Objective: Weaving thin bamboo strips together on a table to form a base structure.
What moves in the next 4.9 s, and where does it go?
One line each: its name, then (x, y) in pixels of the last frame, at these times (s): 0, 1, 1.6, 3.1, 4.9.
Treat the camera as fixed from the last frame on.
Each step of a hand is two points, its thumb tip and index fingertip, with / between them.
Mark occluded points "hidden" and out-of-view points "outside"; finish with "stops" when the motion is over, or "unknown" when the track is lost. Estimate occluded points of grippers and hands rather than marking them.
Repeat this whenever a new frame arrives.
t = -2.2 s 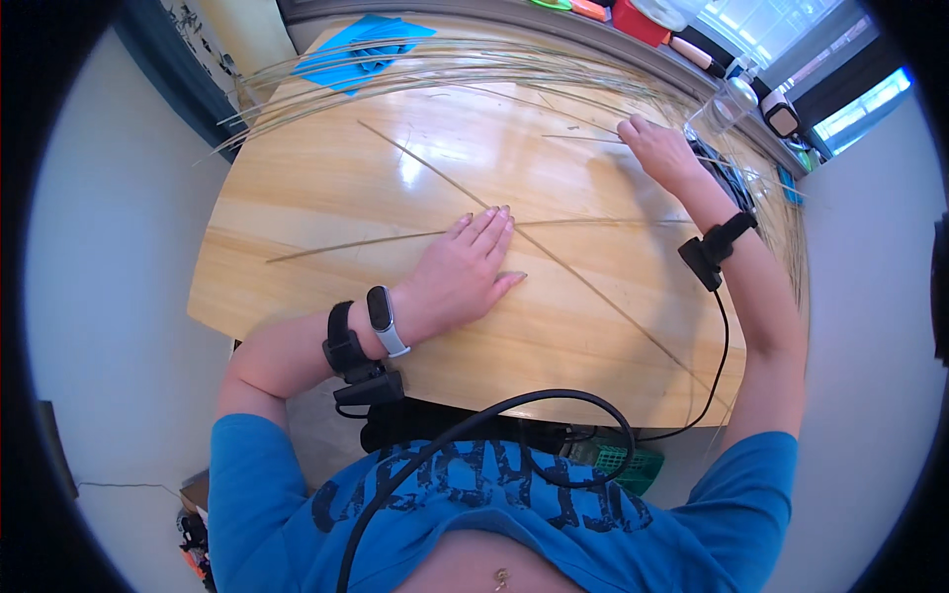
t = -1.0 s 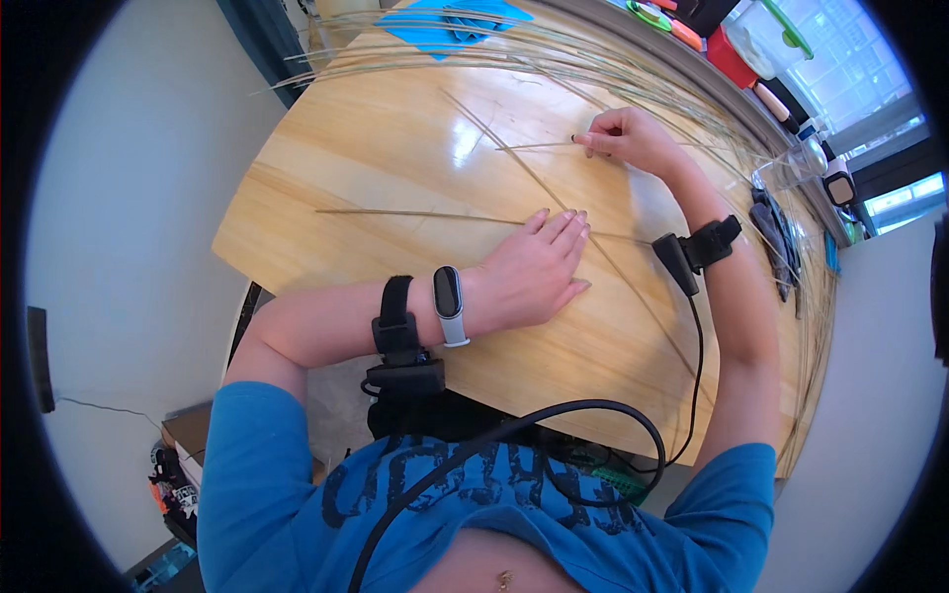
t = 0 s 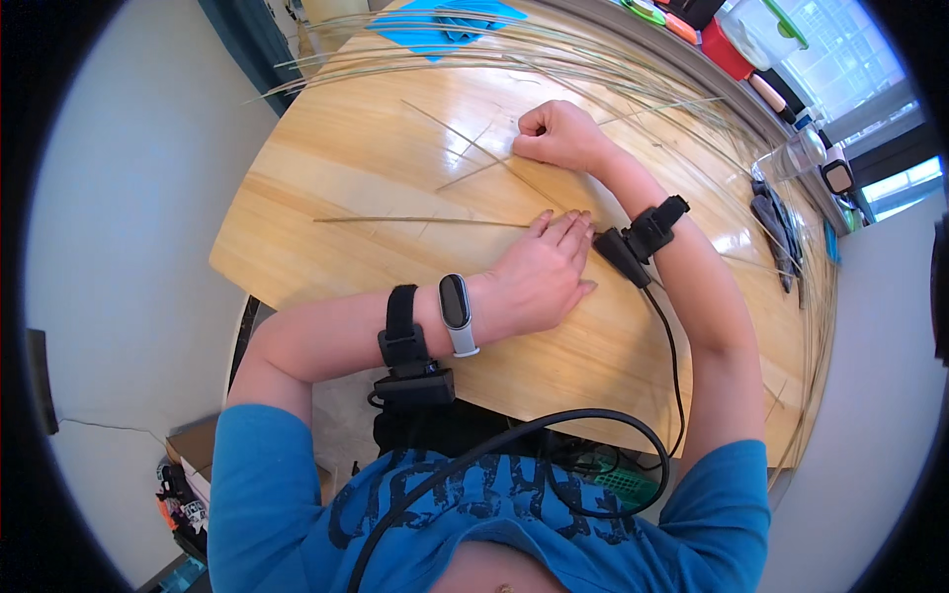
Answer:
thin bamboo strip: (596, 126) (588, 127) (572, 140) (566, 167) (551, 180)
right hand: (521, 146)/(547, 150) (526, 143)/(548, 150) (524, 150)/(554, 159) (558, 139)/(578, 139) (592, 279)/(593, 219)

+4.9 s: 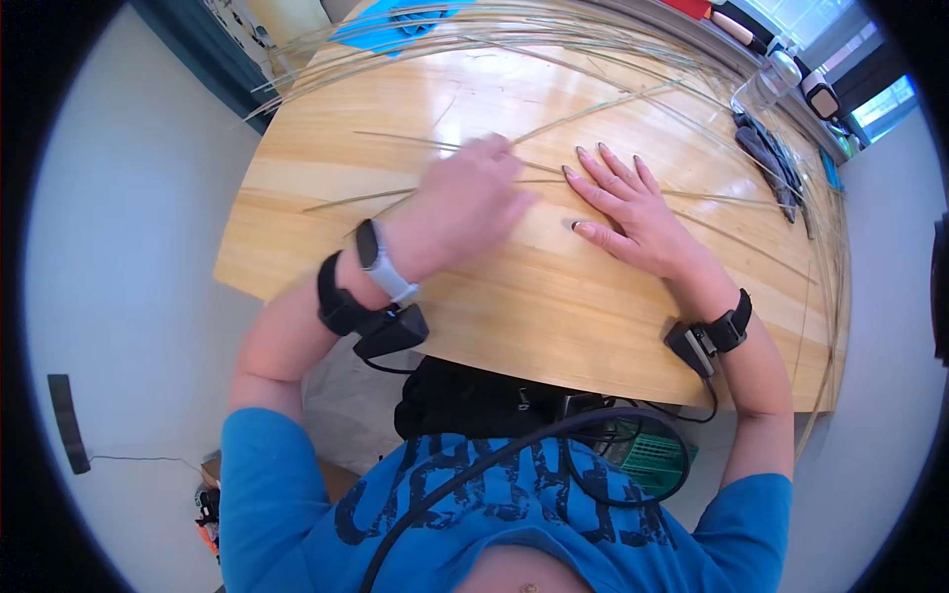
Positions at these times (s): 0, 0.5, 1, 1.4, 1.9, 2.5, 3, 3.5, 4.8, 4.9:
thin bamboo strip: (516, 141) (501, 151) (504, 161) (519, 164) (534, 173) (554, 179) (558, 173) (565, 170) stops
left hand: (522, 200)/(518, 161) (435, 184)/(441, 169) (472, 187)/(460, 175) (499, 185)/(499, 164) (506, 188)/(525, 173) (530, 197)/(553, 182) (543, 197)/(568, 158) (543, 196)/(577, 169) stops

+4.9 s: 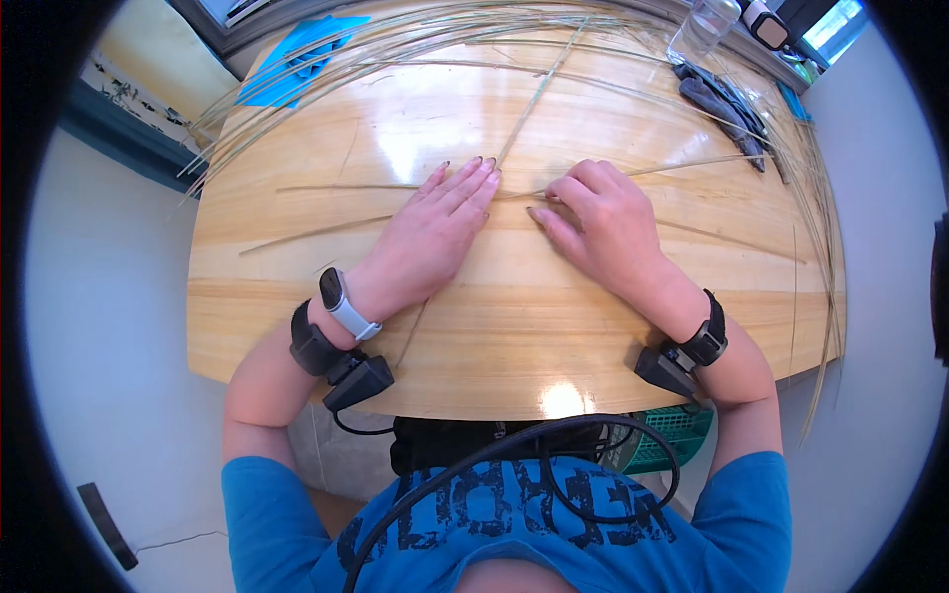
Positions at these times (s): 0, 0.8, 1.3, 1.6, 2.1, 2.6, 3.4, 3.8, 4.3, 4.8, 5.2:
thin bamboo strip: (630, 90) (630, 90) (630, 90) (630, 90) (660, 120) (721, 114) (674, 212) (690, 232) (670, 207) (681, 228) (662, 230)
left hand: (477, 219)/(499, 178) (498, 223)/(520, 175) (496, 228)/(521, 186) (493, 229)/(516, 187) (501, 228)/(523, 185) (508, 227)/(530, 184) unknown
right hand: (545, 213)/(559, 202) (540, 207)/(538, 201) (532, 223)/(529, 212) (556, 209)/(551, 192) (661, 120)/(671, 119) (738, 127)/(745, 125) (718, 259)/(713, 240) (723, 292)/(728, 272) (684, 232)/(687, 215) (703, 261)/(699, 241) (689, 259)/(675, 235)

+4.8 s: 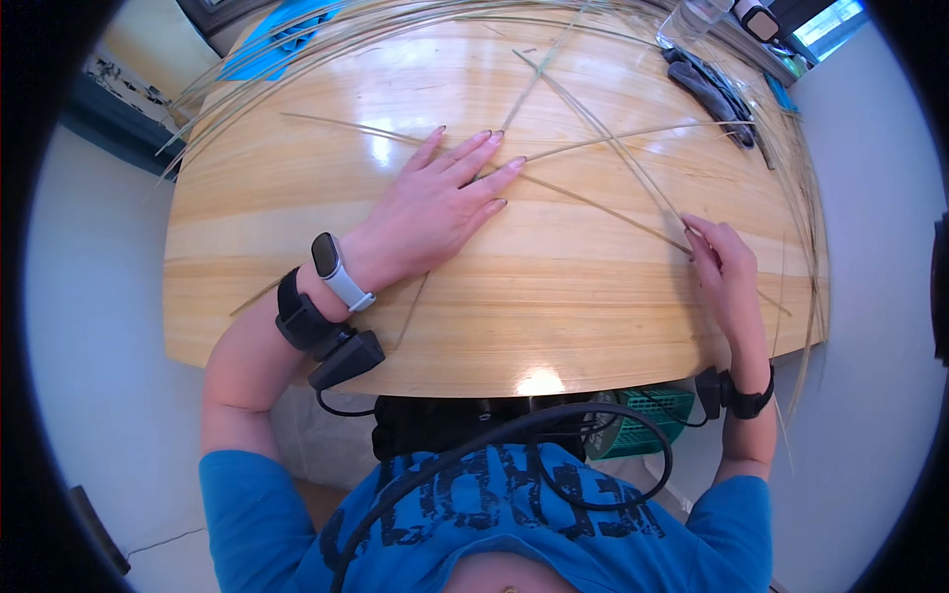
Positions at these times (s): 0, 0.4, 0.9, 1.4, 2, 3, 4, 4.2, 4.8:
thin bamboo strip: (670, 206) (652, 207) (645, 202) (720, 262) (785, 376) (704, 309) (634, 305) (622, 317) (578, 327)
right hand: (692, 239)/(688, 219) (679, 237)/(665, 212) (665, 223)/(653, 201) (738, 293)/(733, 270) (782, 395)/(787, 382) (707, 341)/(709, 319) (669, 375)/(667, 365) (647, 403)/(642, 406) (583, 377)/(583, 392)

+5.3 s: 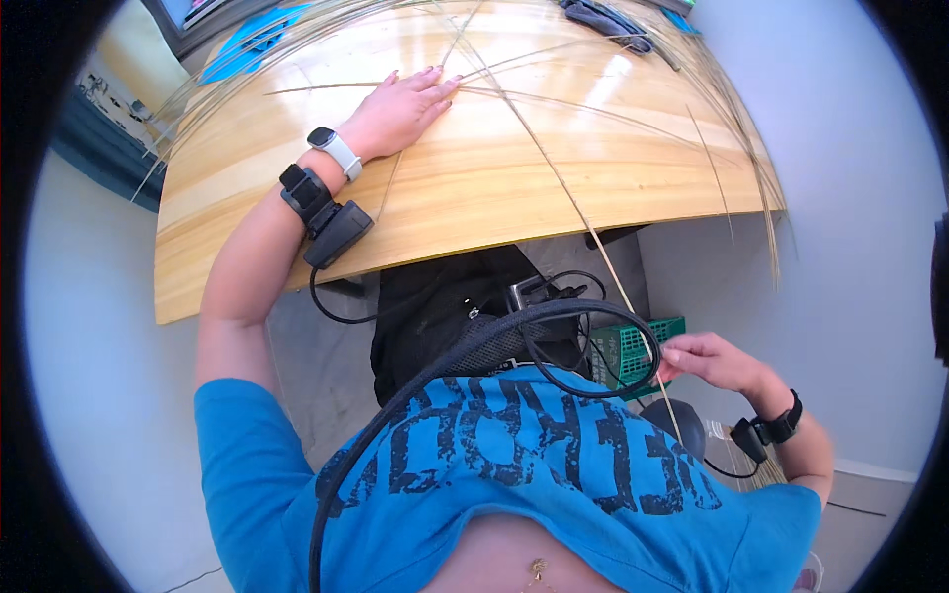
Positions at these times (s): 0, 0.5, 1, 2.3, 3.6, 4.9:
thin bamboo strip: (560, 181) (528, 187) (482, 192) (486, 169) (443, 174) (460, 162)
right hand: (666, 352)/(649, 357) (579, 300)/(585, 313) (480, 206)/(494, 227) (504, 124)/(516, 66) (462, 117)/(479, 63) (478, 132)/(486, 81)

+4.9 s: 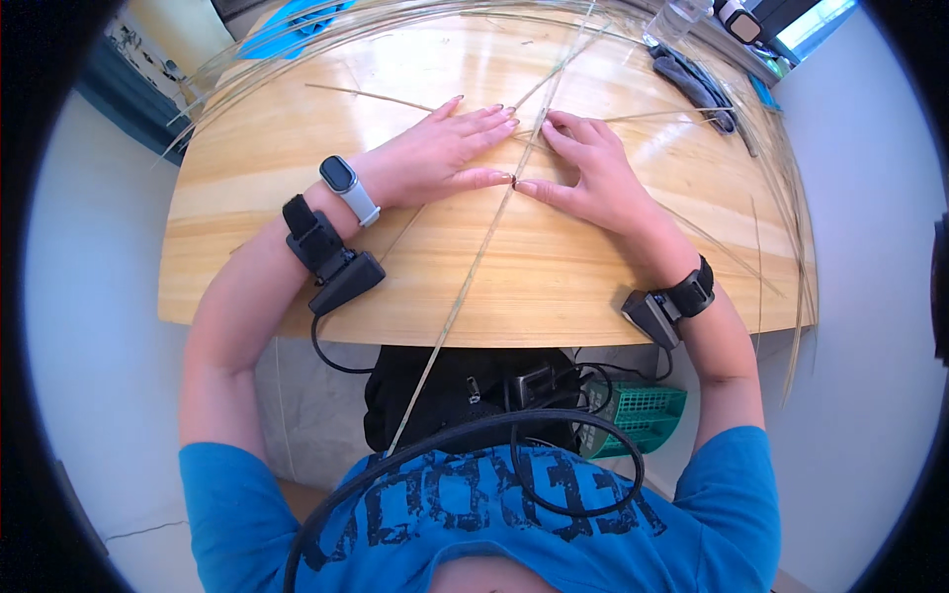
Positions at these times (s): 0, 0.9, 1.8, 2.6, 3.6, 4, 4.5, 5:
thin bamboo strip: (482, 141) (482, 141) (482, 141) (492, 135) (493, 129) (490, 123) (476, 119) (480, 122)
thin bamboo strip: (489, 133) (489, 133) (489, 133) (483, 133) (479, 128) (477, 126) (463, 131) (465, 131)
thin bamboo strip: (497, 216) (488, 213) (494, 201) (492, 201) (488, 198) (484, 199) (472, 206) (470, 221)
left hand: (494, 177)/(514, 124) (492, 188)/(515, 123) (488, 168)/(497, 127) (476, 142)/(476, 127) (475, 133)/(467, 125) (475, 128)/(475, 118) (447, 149)/(457, 123) (453, 249)/(435, 147)
right hand: (524, 189)/(546, 126) (535, 153)/(540, 132) (535, 146)/(543, 130) (532, 145)/(538, 130) (530, 139)/(536, 130) (526, 135)/(533, 132) (512, 125)/(529, 114) (515, 125)/(529, 98)

